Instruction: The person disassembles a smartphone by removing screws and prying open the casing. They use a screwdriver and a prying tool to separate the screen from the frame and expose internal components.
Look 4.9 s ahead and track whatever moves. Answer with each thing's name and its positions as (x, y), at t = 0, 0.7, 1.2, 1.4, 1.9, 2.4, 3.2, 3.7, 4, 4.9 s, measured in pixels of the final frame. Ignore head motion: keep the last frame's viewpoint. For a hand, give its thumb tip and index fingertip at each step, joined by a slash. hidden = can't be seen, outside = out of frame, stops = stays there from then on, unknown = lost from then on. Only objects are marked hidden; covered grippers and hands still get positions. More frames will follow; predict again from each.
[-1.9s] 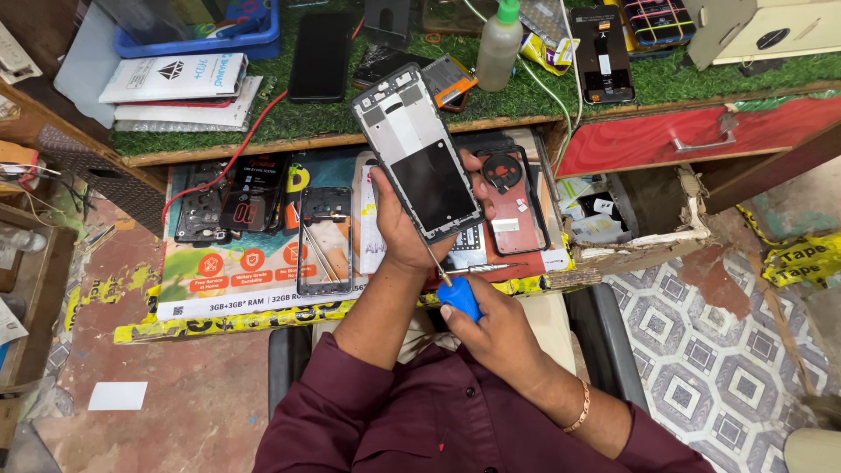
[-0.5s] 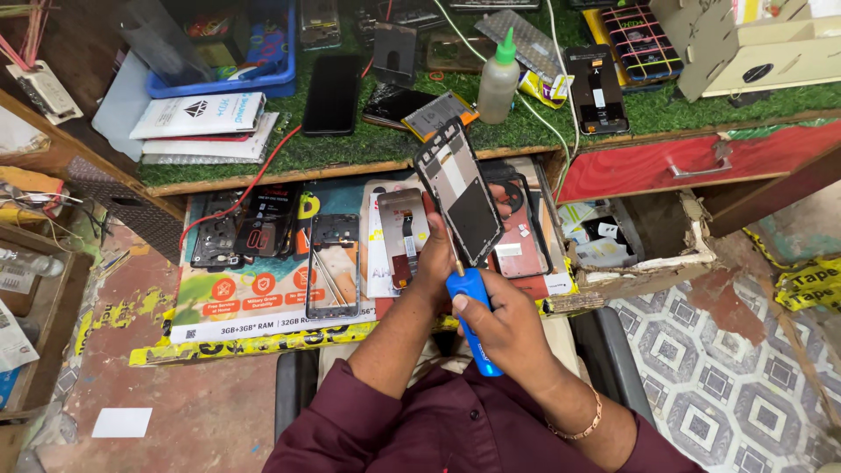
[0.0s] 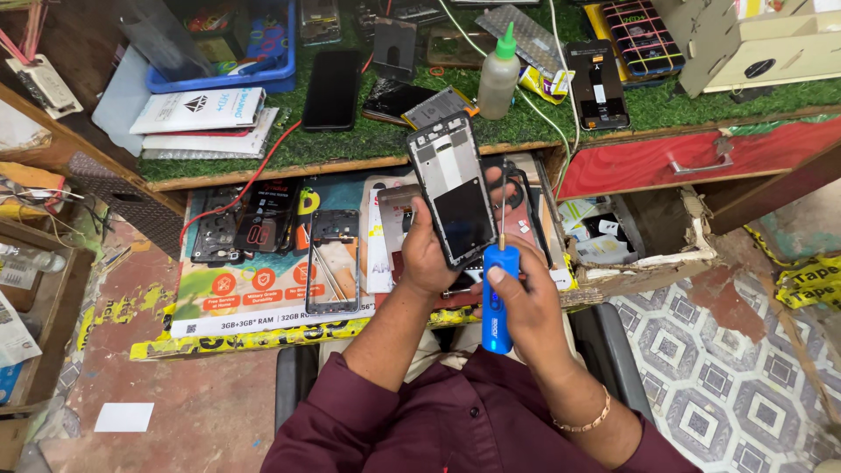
silver and black smartphone frame: (451, 188) (436, 219) (438, 223) (448, 225) (441, 239) (452, 249) (449, 253) (452, 255) (444, 240) (446, 239)
blue electric screwdriver tool: (498, 289) (509, 297) (465, 315) (459, 309) (475, 317) (476, 307) (479, 313) (478, 314) (476, 323) (464, 312)
left hand: (412, 196)/(477, 164) (374, 175)/(418, 146) (376, 187)/(418, 161) (393, 189)/(434, 166) (388, 199)/(431, 181) (425, 199)/(466, 193) (423, 197)/(466, 194) (425, 199)/(466, 194) (396, 195)/(434, 180) (395, 203)/(435, 182)
right hand: (494, 272)/(492, 251) (492, 300)/(503, 272) (454, 327)/(461, 298) (448, 321)/(456, 295) (463, 335)/(473, 301) (463, 320)/(482, 299) (468, 325)/(486, 305) (465, 325)/(482, 306) (465, 335)/(479, 311) (452, 326)/(469, 304)

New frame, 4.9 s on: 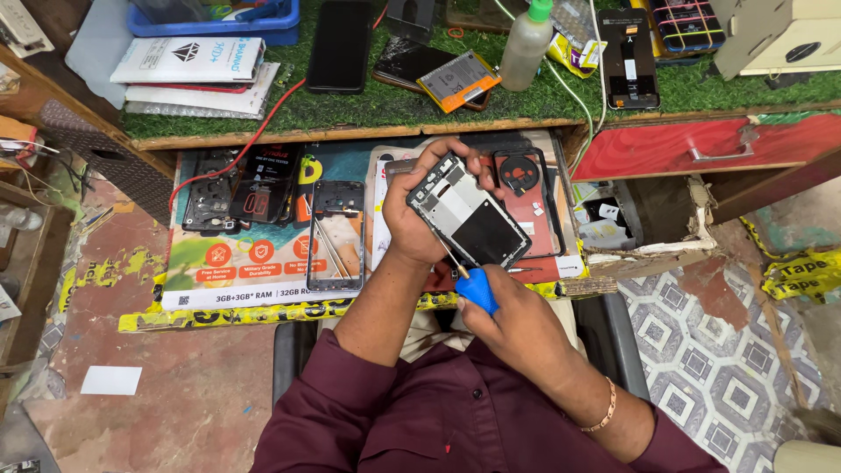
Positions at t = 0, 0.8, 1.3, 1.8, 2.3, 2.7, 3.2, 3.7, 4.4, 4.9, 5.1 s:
silver and black smartphone frame: (468, 214) (462, 221) (465, 216) (452, 197) (437, 188) (436, 191) (443, 192) (441, 190) (446, 190) (460, 198) (461, 207)
blue electric screwdriver tool: (477, 292) (488, 307) (470, 293) (456, 342) (434, 362) (424, 343) (426, 343) (423, 351) (428, 352) (439, 336) (457, 328)
left hand: (415, 173)/(459, 152) (407, 170)/(450, 153) (416, 170)/(456, 156) (395, 173)/(431, 148) (388, 186)/(414, 145) (394, 195)/(416, 152) (398, 189)/(424, 149) (396, 189)/(419, 151) (401, 188)/(427, 151) (397, 179)/(433, 149) (387, 160)/(429, 142)
right hand: (464, 305)/(482, 283) (475, 320)/(491, 287) (456, 304)/(468, 286) (441, 318)/(435, 328) (434, 320)/(405, 338) (426, 298)/(398, 313) (424, 298)/(400, 311) (418, 311)/(399, 319) (421, 314)/(402, 321) (432, 297)/(409, 301) (452, 296)/(431, 292)

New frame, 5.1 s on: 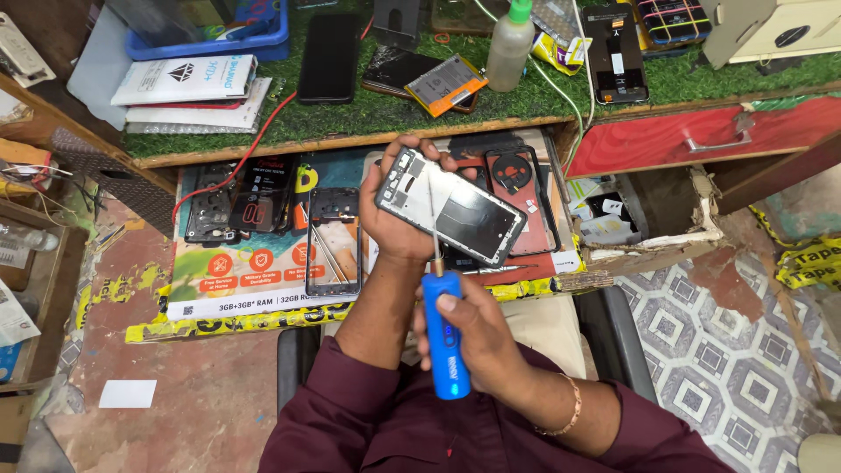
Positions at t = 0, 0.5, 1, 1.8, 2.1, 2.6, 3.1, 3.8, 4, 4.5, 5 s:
silver and black smartphone frame: (449, 208) (453, 210) (453, 219) (451, 219) (454, 218) (403, 190) (406, 194) (436, 192) (444, 183) (464, 217) (463, 220)
blue electric screwdriver tool: (444, 327) (465, 329) (465, 336) (463, 302) (457, 296) (542, 186) (532, 16) (546, 16) stops
left hand: (374, 164)/(414, 144) (373, 159)/(422, 143) (375, 160)/(435, 149) (393, 156)/(441, 157) (399, 155)/(448, 158) (309, 169)/(352, 131) (319, 172)/(357, 135) (361, 147)/(409, 116) (374, 138)/(417, 108) (427, 184)/(463, 155) (432, 186)/(467, 156)
right hand: (444, 296)/(423, 293) (459, 300)/(444, 299) (452, 317)/(446, 320) (450, 311)/(456, 290) (445, 307)/(455, 292) (537, 173)/(542, 164) (549, 35)/outside (510, 245)/(513, 210) (523, 223)/(527, 206) (464, 183)/(468, 171) (468, 182)/(470, 169)

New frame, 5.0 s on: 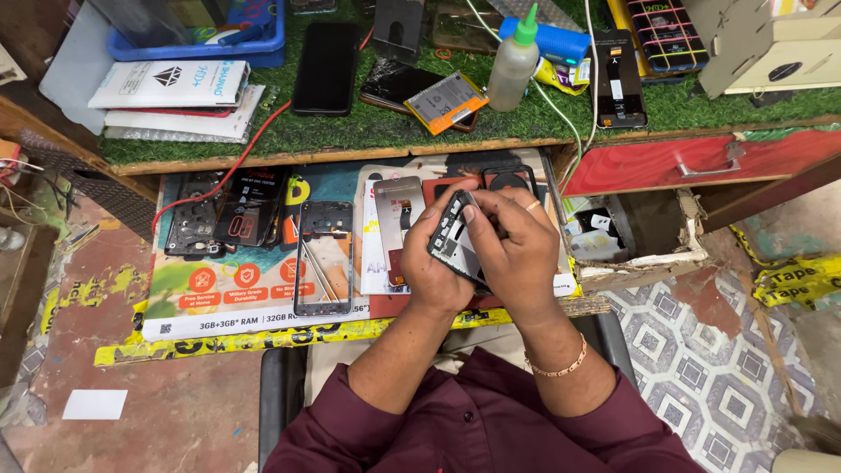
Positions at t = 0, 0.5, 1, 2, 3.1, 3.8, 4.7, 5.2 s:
silver and black smartphone frame: (463, 246) (472, 230) (473, 266) (457, 248) (472, 293) (477, 268) (484, 274) (482, 276)
thin metal prying blade: (469, 198) (431, 254) (472, 207) (461, 223) hidden (511, 198) stops
left hand: (431, 211)/(468, 180) (426, 214)/(470, 187) (434, 221)/(474, 192) (434, 219)/(475, 189) (437, 189)/(492, 205) (456, 213)/(514, 218) (470, 214)/(518, 238) (468, 225)/(517, 240)
right hand: (470, 210)/(473, 196) (440, 260)/(437, 247) (476, 212)/(481, 205) (464, 231)/(468, 219) (475, 255)/(478, 249) (517, 204)/(520, 190) (507, 208)/(511, 199) (508, 206)/(515, 199)

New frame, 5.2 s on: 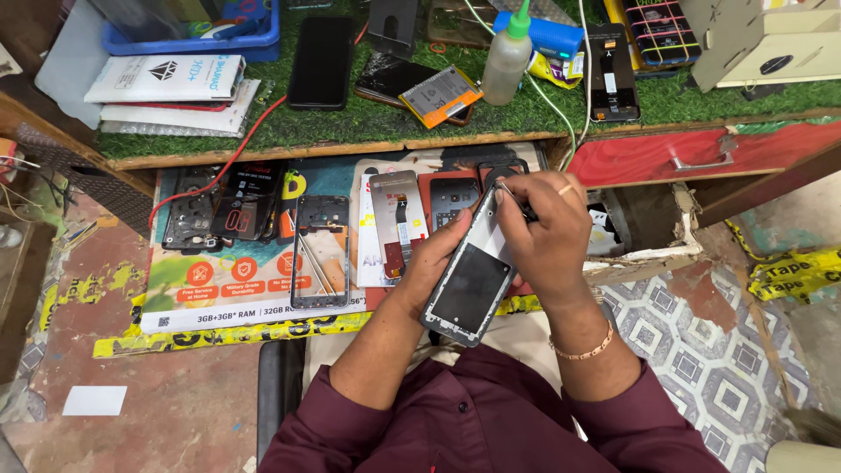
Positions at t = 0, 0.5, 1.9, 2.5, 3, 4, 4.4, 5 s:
silver and black smartphone frame: (474, 265) (473, 264) (470, 236) (473, 237) (480, 263) (476, 238) (474, 262) (487, 273)
thin metal prying blade: (499, 185) (490, 196) hidden (421, 302) (500, 181) (427, 316) (539, 240) (515, 192)
left hand: (460, 214)/(509, 229) (457, 209)/(498, 213) (447, 195)/(487, 202) (450, 192)/(489, 202) (464, 208)/(514, 226) (451, 198)/(495, 200) (451, 200)/(517, 220) (473, 219)/(511, 193)
right hand: (499, 195)/(505, 188) (485, 205)/(494, 198) (442, 273)/(444, 265) (426, 306)/(432, 302) (502, 188)/(509, 188) (443, 322)/(440, 307) (544, 256)/(542, 228) (515, 202)/(523, 192)

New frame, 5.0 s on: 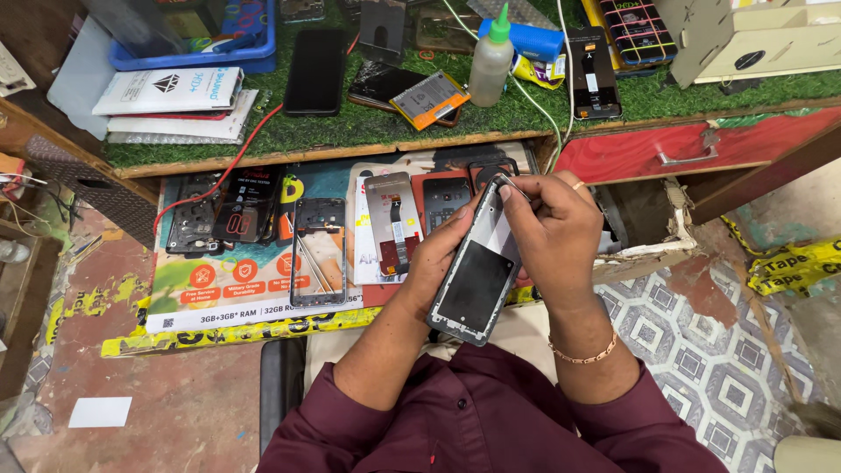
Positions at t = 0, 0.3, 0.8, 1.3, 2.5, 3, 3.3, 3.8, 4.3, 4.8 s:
silver and black smartphone frame: (481, 261) (478, 263) (470, 236) (472, 245) (478, 263) (469, 245) (479, 262) (479, 264) (475, 249) (473, 249)
thin metal prying blade: (505, 181) (502, 183) (442, 259) (450, 293) (492, 193) (459, 236) (487, 199) (490, 198) (458, 241) (459, 232)
left hand: (465, 209)/(501, 184) (466, 211)/(496, 185) (440, 192)/(476, 176) (444, 194)/(484, 190) (462, 210)/(494, 189) (449, 192)/(483, 205) (457, 210)/(486, 185) (460, 210)/(489, 183) (447, 202)/(484, 183) (446, 205)/(484, 198)
right hand: (505, 191)/(512, 181) (502, 193)/(506, 180) (448, 270)/(446, 254) (462, 291)/(457, 277) (497, 197)/(501, 187) (463, 245)/(468, 235) (490, 205)/(495, 197) (492, 204)/(498, 197) (463, 249)/(470, 239) (468, 233)/(476, 228)

